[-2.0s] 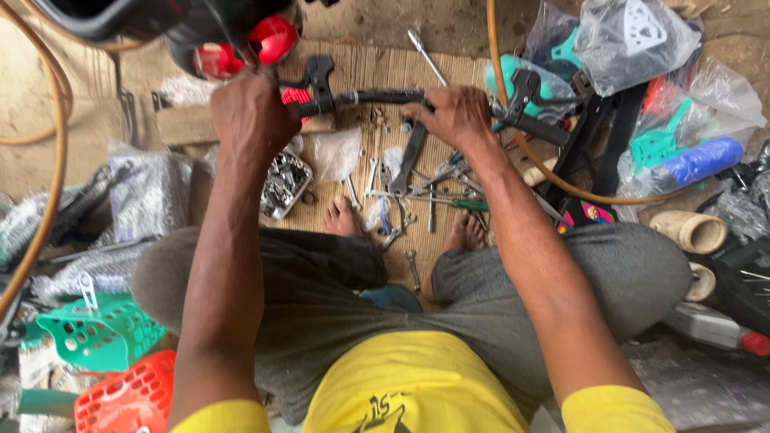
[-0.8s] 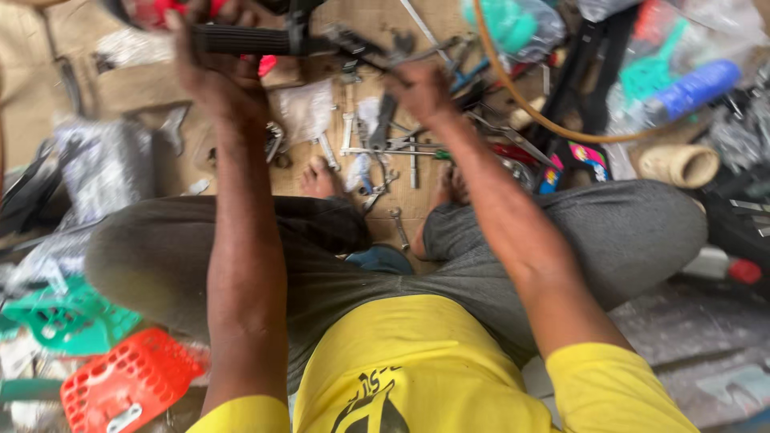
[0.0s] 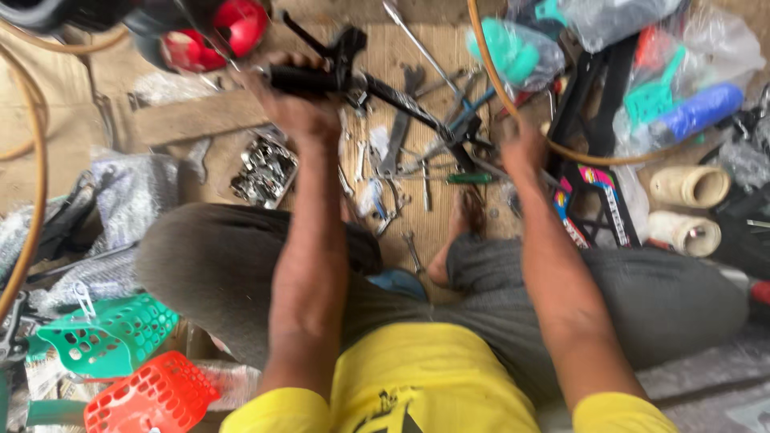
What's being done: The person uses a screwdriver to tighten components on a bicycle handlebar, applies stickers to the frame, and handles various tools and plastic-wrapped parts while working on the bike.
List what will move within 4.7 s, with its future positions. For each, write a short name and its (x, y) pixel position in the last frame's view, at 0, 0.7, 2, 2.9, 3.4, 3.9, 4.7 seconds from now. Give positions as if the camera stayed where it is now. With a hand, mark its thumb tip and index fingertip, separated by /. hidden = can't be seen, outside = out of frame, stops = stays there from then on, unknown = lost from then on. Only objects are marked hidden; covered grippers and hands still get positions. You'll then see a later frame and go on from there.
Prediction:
black bicycle handlebar with brake levers: (415, 111) (420, 109) (406, 101) (410, 98) (410, 97) (414, 100) (401, 90)
red screwdriver: (516, 178) (505, 185) (344, 129) (401, 103) (414, 102) (415, 87) (412, 96)
left hand: (238, 70)/(277, 53) (321, 56)/(310, 43) (372, 84)/(347, 68) (379, 86)/(353, 77) (381, 91)/(355, 84) (381, 92)/(354, 86) (376, 96)/(350, 83)
right hand: (505, 126)/(507, 124) (508, 195)/(518, 184) (447, 148)/(430, 110) (452, 148)/(446, 120) (469, 136)/(454, 109) (463, 127)/(463, 104) (471, 132)/(455, 108)

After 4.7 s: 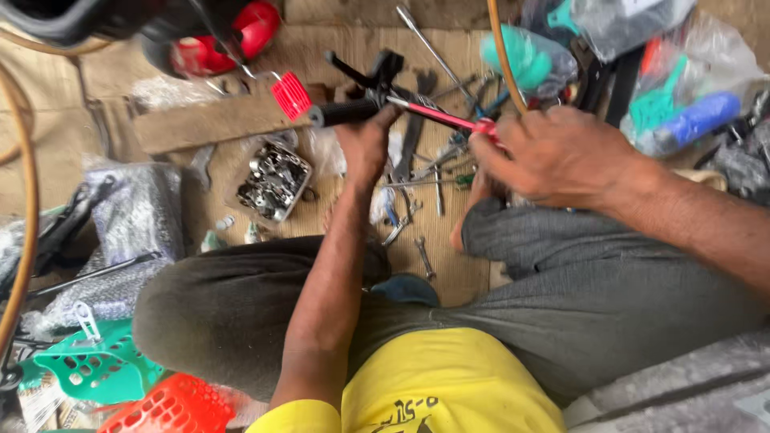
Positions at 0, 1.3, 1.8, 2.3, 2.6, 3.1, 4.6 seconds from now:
black bicycle handlebar with brake levers: (423, 102) (418, 108) (428, 110) (427, 110) (406, 115) (420, 110) (361, 116)
red screwdriver: (467, 124) (460, 137) (456, 144) (510, 142) (518, 167) (516, 168) (513, 102)
left hand: (399, 108)/(371, 95) (386, 110)/(358, 100) (392, 108)/(364, 100) (376, 108)/(354, 100) (389, 145)/(376, 141) (460, 137)/(460, 123) (476, 90)/(464, 62)
right hand: (505, 151)/(492, 127) (479, 151)/(482, 130) (473, 162)/(469, 122) (531, 176)/(531, 151) (533, 186)/(535, 168) (520, 192)/(529, 173) (543, 147)/(538, 110)

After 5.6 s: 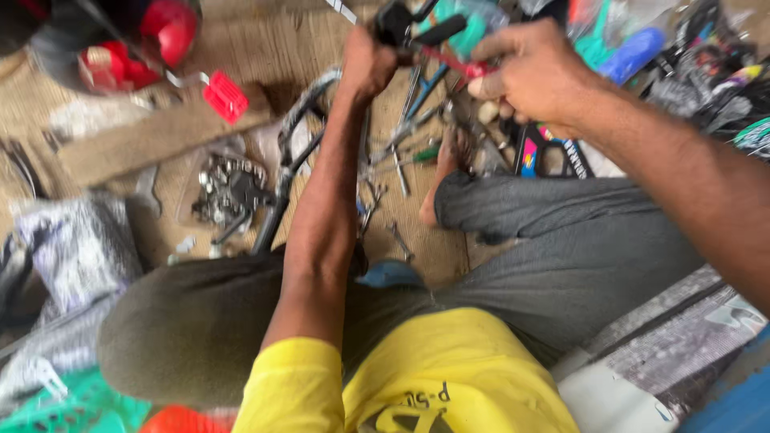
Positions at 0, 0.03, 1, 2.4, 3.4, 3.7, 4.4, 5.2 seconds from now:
black bicycle handlebar with brake levers: (307, 114) (305, 116) (308, 122) (336, 65) (273, 53) (265, 52) (402, 27) (477, 145)
red screwdriver: (460, 65) (461, 68) (450, 83) hidden hidden hidden hidden hidden
left hand: (422, 63)/(407, 36) (422, 59)/(407, 30) (424, 78)/(402, 49) (355, 23)/(340, 35) (253, 34)/(236, 32) (259, 48)/(239, 45) outside/(379, 5) (422, 64)/(395, 10)
right hand: (473, 87)/(473, 61) (478, 84)/(479, 62) (487, 120)/(476, 91) (551, 157)/(551, 152) outside outside outside (523, 68)/outside

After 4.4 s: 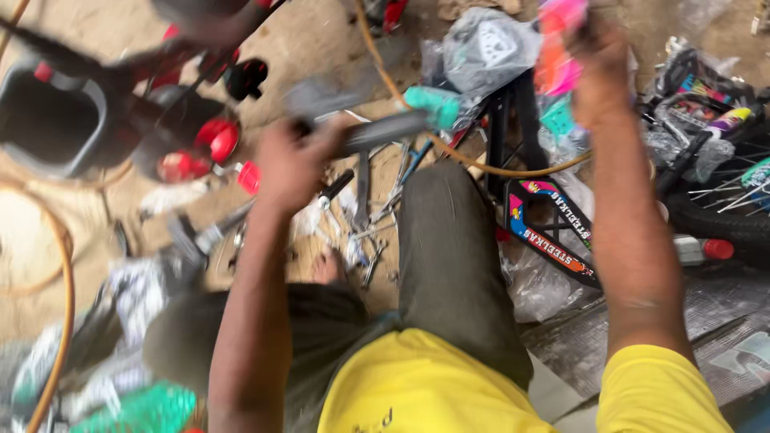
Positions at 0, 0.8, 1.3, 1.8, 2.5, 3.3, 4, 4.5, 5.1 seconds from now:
black bicycle handlebar with brake levers: (301, 180) (333, 229) stops
colorful printed pad cover: (559, 46) (319, 200) (289, 207) (295, 214) (303, 219) (309, 221) (403, 235) (286, 272) (286, 272)
white foam tube: hidden hidden hidden hidden (288, 176) (284, 196) (290, 256) (361, 269) (348, 282)
left hand: (338, 125)/(326, 146) (343, 188)/(329, 153) (302, 207)/(278, 172) (325, 232)/(303, 206) (322, 232)/(318, 212) (321, 237)/(289, 191) (297, 265)/(268, 221) (351, 286)/(336, 242) (344, 295)/(334, 261)
right hand: (563, 38)/(567, 18) (367, 205)/(360, 152) (340, 212)/(334, 187) (343, 208)/(331, 198) (335, 218)/(334, 207) (329, 218)/(338, 210) (454, 221)/(458, 214) (427, 276)/(420, 234) (371, 292)/(355, 262)

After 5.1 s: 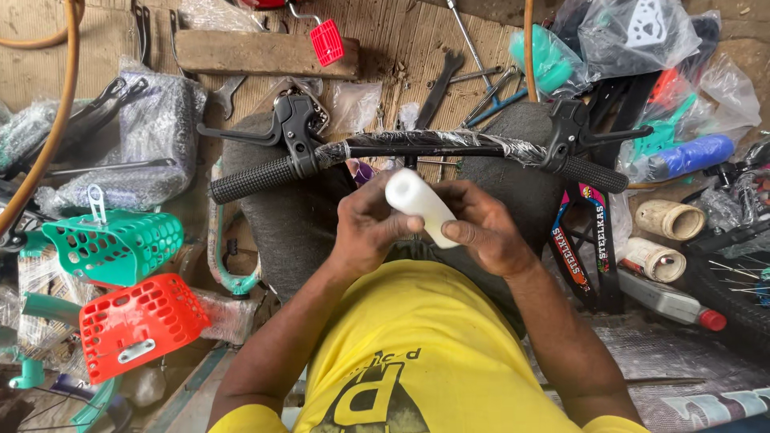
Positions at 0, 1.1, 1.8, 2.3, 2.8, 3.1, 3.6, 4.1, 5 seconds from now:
black bicycle handlebar with brake levers: (419, 144) (419, 144) (419, 144) (419, 144) (419, 144) (419, 144) (410, 141) (395, 138) (432, 139)
colorful printed pad cover: (361, 172) (361, 172) (361, 172) (361, 172) (361, 172) (361, 172) (361, 172) (361, 172) (384, 198)
white foam tube: (423, 208) (439, 181) (430, 214) (419, 211) (438, 221) (432, 157) (416, 147) (413, 151) (422, 152)
left hand: (421, 220)/(419, 180) (412, 195)/(397, 154) (435, 227)/(431, 210) (417, 233)/(416, 209) (426, 244)/(413, 219) (422, 176)/(419, 157) (411, 202)/(412, 171) (402, 228)/(401, 222) (392, 158)/(390, 148)
right hand: (445, 229)/(431, 190) (459, 204)/(450, 169) (448, 218)/(438, 184) (427, 243)/(430, 210) (440, 243)/(448, 206) (435, 171)/(441, 143) (422, 164)/(427, 127) (414, 169)/(421, 124) (422, 174)/(437, 127)

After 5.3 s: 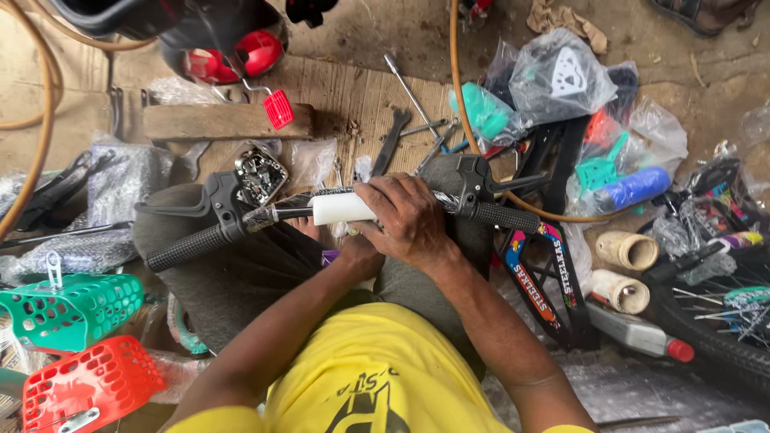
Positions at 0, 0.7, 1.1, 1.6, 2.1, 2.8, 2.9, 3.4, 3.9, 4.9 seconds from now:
black bicycle handlebar with brake levers: (355, 198) (337, 215) (337, 215) (337, 215) (337, 215) (330, 203) (328, 206) stops
colorful printed pad cover: (331, 257) (334, 282) (334, 273) (314, 285) (360, 215) (312, 216) (311, 218) (305, 215) (298, 219) (305, 220)
left hand: (381, 243)/(383, 233) (382, 266)/(362, 234) (347, 249)/(375, 235) (334, 257)/(325, 222) (348, 183)/(348, 172) (315, 220)/(332, 194) (307, 212)/(329, 186) (327, 209)/(329, 186) (317, 205)/(325, 184) (306, 206)/(325, 195)
right hand: (352, 228)/(359, 186) (380, 255)/(379, 241) (394, 236)/(408, 214) (387, 297)/(380, 266) (350, 297)/(352, 280) (370, 222)/(361, 206) (372, 228)/(367, 216) (367, 218)/(377, 199) (374, 218)/(370, 193) (372, 225)/(378, 219)

